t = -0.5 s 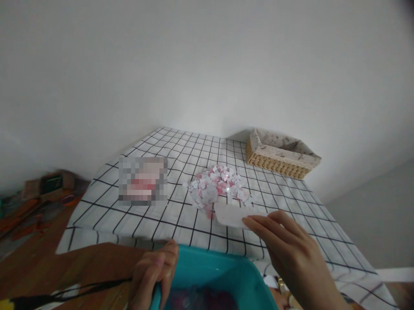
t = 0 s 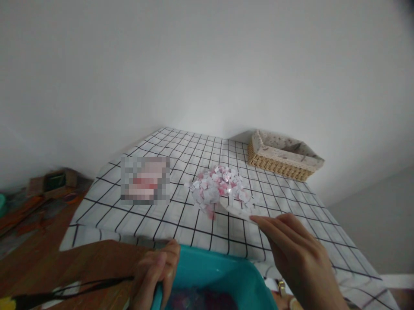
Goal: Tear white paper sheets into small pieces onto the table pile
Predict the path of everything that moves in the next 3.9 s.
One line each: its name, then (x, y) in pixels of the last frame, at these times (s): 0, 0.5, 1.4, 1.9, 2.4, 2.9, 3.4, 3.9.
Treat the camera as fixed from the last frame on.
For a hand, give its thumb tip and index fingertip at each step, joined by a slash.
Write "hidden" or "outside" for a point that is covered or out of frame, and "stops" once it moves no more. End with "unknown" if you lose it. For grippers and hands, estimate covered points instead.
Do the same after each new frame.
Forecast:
translucent white plastic scraper: (241, 215) (240, 230) (237, 228) (235, 252) (230, 220) (226, 225) (219, 233) hidden
teal plastic tub: (212, 282) (211, 284) (211, 285) (212, 288) (211, 288) (209, 289) (203, 289) (213, 293)
left hand: (163, 252)/(161, 307) (162, 251)/outside (162, 250)/(161, 308) (162, 251)/outside (163, 250)/(161, 309) (159, 249)/(158, 309) (149, 250)/(150, 309) (159, 254)/outside
right hand: (271, 233)/(250, 221) (275, 244)/(251, 237) (272, 237)/(249, 232) (272, 264)/(250, 253) (264, 232)/(245, 226) (257, 233)/(240, 228) (247, 243)/(230, 241) unknown

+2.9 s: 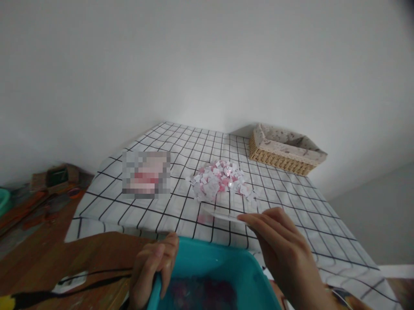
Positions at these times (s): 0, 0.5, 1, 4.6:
translucent white plastic scraper: (228, 218) (221, 226) hidden (240, 186)
teal plastic tub: (211, 278) (205, 278) (215, 282) (223, 250)
left hand: (162, 240)/(162, 296) (152, 241)/(154, 297) (162, 245)/(162, 302) (173, 214)/(166, 258)
right hand: (258, 225)/(241, 221) (248, 235)/(232, 233) unknown

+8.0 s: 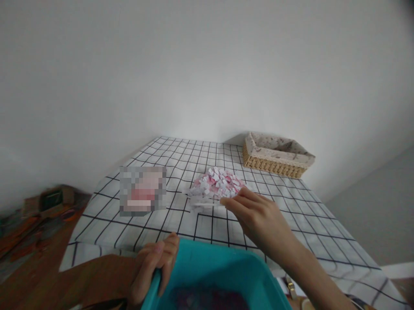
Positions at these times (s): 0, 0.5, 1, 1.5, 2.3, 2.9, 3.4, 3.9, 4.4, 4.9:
translucent white plastic scraper: (210, 205) (227, 200) (230, 205) (247, 210) (260, 218) (225, 195) (227, 201) (233, 204) (231, 213) (247, 214)
teal plastic tub: (215, 279) (216, 280) (217, 281) (216, 281) (218, 274) (219, 270) (219, 272) (218, 275) (217, 278) (217, 281)
right hand: (234, 206)/(224, 205) (246, 200)/(237, 198) (251, 206)/(241, 207) (268, 213)/(257, 211) (269, 199)/(258, 195) (234, 182)/(222, 179) (236, 185)/(224, 183) (241, 188)/(231, 185) (239, 196)/(230, 193) (253, 195)/(244, 192)

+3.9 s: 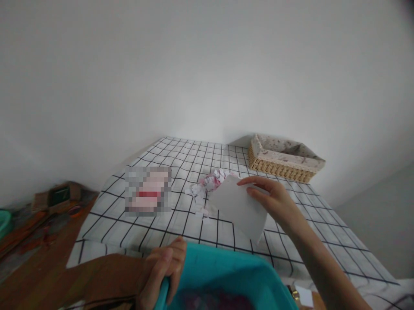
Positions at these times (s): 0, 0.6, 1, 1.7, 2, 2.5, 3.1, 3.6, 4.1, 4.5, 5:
translucent white plastic scraper: (239, 208) (237, 217) (254, 218) (246, 221) (263, 220) (255, 217) (245, 223) (243, 243) (267, 221) (259, 210) (271, 221)
teal plastic tub: (224, 281) (224, 284) (224, 287) (225, 288) (223, 289) (221, 292) (224, 298) (224, 299) (226, 292) (228, 309) outside
left hand: (169, 247)/(166, 302) (170, 247)/(167, 305) (172, 248)/(167, 305) (172, 248)/(167, 306) (172, 249)/(167, 307) (170, 246)/(162, 307) (174, 256)/outside (176, 254)/outside (174, 252)/outside (172, 240)/(170, 299) (172, 245)/(169, 300)
right hand: (248, 191)/(237, 188) (246, 200)/(236, 196) (260, 199)/(251, 195) (253, 204)/(246, 202) (274, 204)/(262, 192) (271, 218)/(258, 209) (275, 239)/(253, 228) (276, 264)/(253, 249) (288, 228)/(272, 216) (274, 213)/(264, 202) (287, 213)/(277, 207)

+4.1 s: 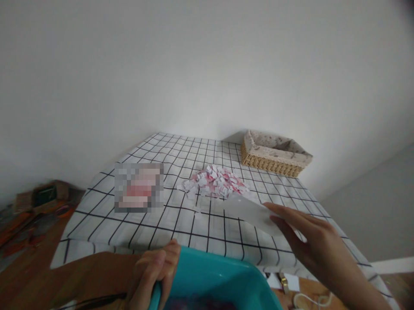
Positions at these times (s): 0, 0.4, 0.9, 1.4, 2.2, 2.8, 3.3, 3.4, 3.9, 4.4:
translucent white plastic scraper: (256, 214) (248, 204) (260, 214) (263, 221) stops
teal plastic tub: (215, 282) (215, 298) (215, 307) (212, 306) (211, 306) (214, 304) (215, 308) (215, 309) stops
small white paper scrap: hidden outside outside outside (220, 297) (218, 283) hidden hidden hidden (221, 296)
left hand: (163, 247)/(159, 306) (161, 235)/(158, 292) (161, 240)/(158, 293) (161, 240)/(158, 295) (162, 245)/(157, 299) (163, 239)/(159, 293) (161, 241)/(157, 298) (162, 240)/(158, 296) (162, 244)/(160, 300) (163, 238)/(160, 293)
right hand: (275, 219)/(261, 209) (263, 206)/(254, 196) (275, 206)/(267, 201) (239, 300)/outside outside (212, 281)/(218, 291) (235, 306)/outside (229, 291)/(232, 307) outside (218, 292)/(219, 303)

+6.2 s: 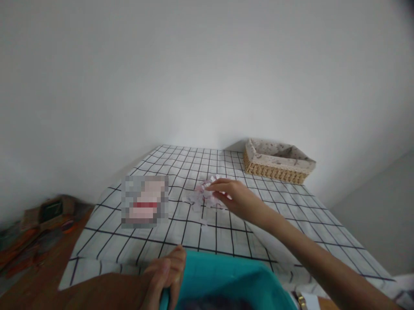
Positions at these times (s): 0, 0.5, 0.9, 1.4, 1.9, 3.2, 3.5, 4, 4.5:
translucent white plastic scraper: (271, 232) (272, 230) (272, 239) (258, 216) (265, 225) (235, 211) (230, 208) (229, 209) (232, 217)
teal plastic tub: (226, 284) (227, 286) (227, 287) (227, 289) (227, 290) (226, 296) (227, 296) (227, 299) outside
right hand: (216, 194)/(205, 192) (270, 228)/(278, 224) (270, 222)/(278, 219) (259, 203)/(252, 197) (268, 205)/(260, 199) (244, 209)/(233, 203) (244, 209)/(234, 205) (245, 214)/(235, 210) (250, 221)/(238, 221)

